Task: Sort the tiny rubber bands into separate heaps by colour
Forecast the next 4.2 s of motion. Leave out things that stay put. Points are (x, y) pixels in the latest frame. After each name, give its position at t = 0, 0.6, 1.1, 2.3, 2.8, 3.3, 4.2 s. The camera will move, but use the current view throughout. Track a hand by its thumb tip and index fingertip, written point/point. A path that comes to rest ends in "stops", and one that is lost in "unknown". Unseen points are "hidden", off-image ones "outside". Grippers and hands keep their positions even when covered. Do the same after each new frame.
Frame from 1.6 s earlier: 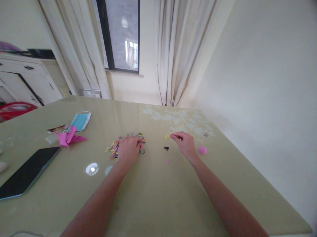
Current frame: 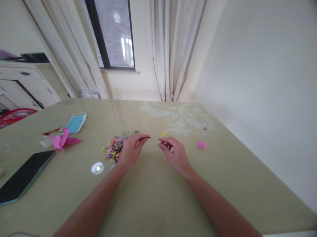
black rubber band: (150, 138) (158, 143) (158, 145) (165, 142) stops
light blue rubber band: hidden hidden hidden hidden (145, 139) (154, 140) (174, 131)
left hand: (147, 138)/(150, 138) (155, 144)/(156, 143) (155, 143)/(155, 144) (142, 143)/(143, 144) (142, 140)/(144, 140) (154, 144)/(152, 140) (139, 134)/(141, 133)
right hand: (159, 144)/(157, 141) (162, 143)/(161, 145) (163, 144)/(162, 147) (168, 142)/(166, 140) (170, 142)/(166, 138) (163, 142)/(160, 141) (177, 132)/(176, 134)

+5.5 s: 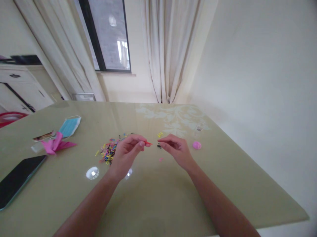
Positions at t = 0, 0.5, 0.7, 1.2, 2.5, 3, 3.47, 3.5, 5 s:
orange rubber band: (149, 144) (154, 149) (158, 145) (174, 146) hidden hidden hidden hidden hidden
black rubber band: hidden hidden hidden hidden (148, 143) (154, 148) (160, 144) stops
left hand: (145, 141)/(145, 142) (152, 146)/(152, 148) (154, 147)/(155, 146) (159, 158)/(160, 159) (148, 143)/(147, 143) (153, 148)/(152, 148) (140, 138)/(143, 137) (138, 137)/(141, 137) (154, 148)/(155, 146)
right hand: (161, 143)/(159, 142) (157, 150)/(157, 149) (161, 145)/(160, 146) (176, 146)/(177, 147) (164, 144)/(163, 146) (158, 150)/(156, 147) (161, 142)/(159, 144) (161, 142)/(159, 144) (159, 147)/(158, 149)

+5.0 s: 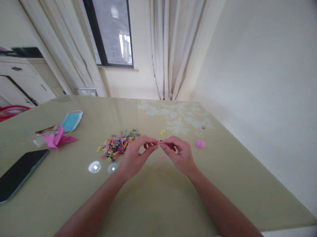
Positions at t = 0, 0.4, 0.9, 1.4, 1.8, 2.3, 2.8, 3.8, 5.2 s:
yellow rubber band: (159, 144) (160, 147) (160, 151) (166, 134) (164, 132) (163, 132) (163, 132) (163, 132) hidden
orange rubber band: hidden hidden hidden hidden hidden hidden (142, 140) (159, 147) (179, 149)
left hand: (157, 146)/(158, 144) (158, 148)/(158, 147) (157, 149)/(157, 151) (142, 137)/(144, 136) (142, 139)/(143, 141) (137, 137)/(141, 136) (140, 139)/(141, 137) (155, 145)/(158, 145) (175, 147)/(175, 149)
right hand: (162, 145)/(160, 146) (164, 149)/(162, 148) (164, 152)/(162, 153) (170, 134)/(168, 136) (166, 131)/(164, 132) (165, 139)/(163, 140) (162, 141)/(160, 142) (162, 152)/(160, 149) (189, 126)/(184, 129)

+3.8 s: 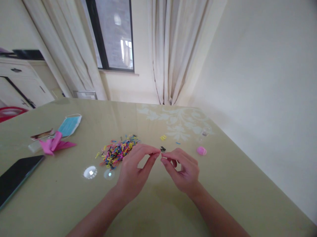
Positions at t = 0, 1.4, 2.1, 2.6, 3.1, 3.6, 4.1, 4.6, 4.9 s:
orange rubber band: (161, 155) (180, 156) stops
orange rubber band: hidden hidden hidden (147, 143) (161, 153) (162, 156) (161, 154) (162, 155) (164, 156)
left hand: (156, 153)/(160, 153) (176, 154)/(176, 155) (137, 146)/(136, 149) (147, 142)/(146, 143) (160, 155)/(160, 153) (162, 157)/(163, 154) stops
right hand: (164, 160)/(161, 156) (190, 132)/(185, 135) (179, 135)/(174, 140) (169, 143)/(165, 148) (164, 153)/(162, 154) (164, 154)/(162, 158) (164, 159)/(163, 156) (163, 161)/(163, 156) (165, 158)/(163, 158)

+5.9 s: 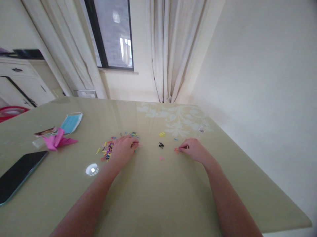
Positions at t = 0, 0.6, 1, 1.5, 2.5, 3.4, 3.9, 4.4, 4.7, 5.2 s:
pink rubber band: (139, 144) (152, 140) (158, 148) (160, 151) (161, 161) stops
black rubber band: hidden hidden hidden hidden hidden hidden (149, 136) (160, 145) stops
yellow rubber band: hidden hidden hidden hidden hidden hidden (148, 136) (155, 146) (153, 143) (155, 143)
left hand: (136, 143)/(139, 145) (150, 140)/(149, 143) (157, 148)/(157, 149) (157, 150)/(160, 151) (161, 160)/(161, 156) (136, 141)/(136, 142) (146, 138)/(147, 137) (155, 146)/(154, 146) (152, 142)/(151, 142) (153, 142)/(150, 141)
right hand: (177, 148)/(178, 151) (175, 141)/(175, 147) (164, 150)/(160, 148) (162, 150)/(160, 151) (164, 143)/(163, 147) (163, 145)/(162, 148) (162, 145)/(161, 150) (164, 146)/(162, 145) (166, 151)/(163, 150) (164, 147)/(161, 146)

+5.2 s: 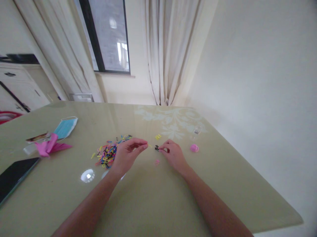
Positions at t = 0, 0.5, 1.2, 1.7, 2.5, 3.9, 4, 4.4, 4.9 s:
yellow rubber band: (150, 146) (169, 161) (155, 137) (157, 139) hidden hidden hidden hidden hidden
pink rubber band: hidden hidden hidden (136, 143) (150, 148) (157, 160) stops
blue rubber band: hidden hidden hidden (137, 143) (148, 148) (146, 145) (148, 147) (156, 149) (168, 138)
left hand: (149, 145)/(146, 144) (161, 161)/(158, 158) (148, 134)/(150, 135) (135, 142)/(135, 143) (152, 148)/(147, 146) (144, 145)/(145, 142) (146, 146)/(145, 145) (156, 149)/(156, 148) (144, 143)/(145, 141)
right hand: (161, 150)/(157, 149) (160, 149)/(156, 147) (165, 143)/(162, 143) (162, 145)/(159, 144) (152, 148)/(151, 148) (156, 158)/(156, 161) (159, 152)/(158, 154) (157, 148)/(157, 149) (170, 139)/(167, 139)

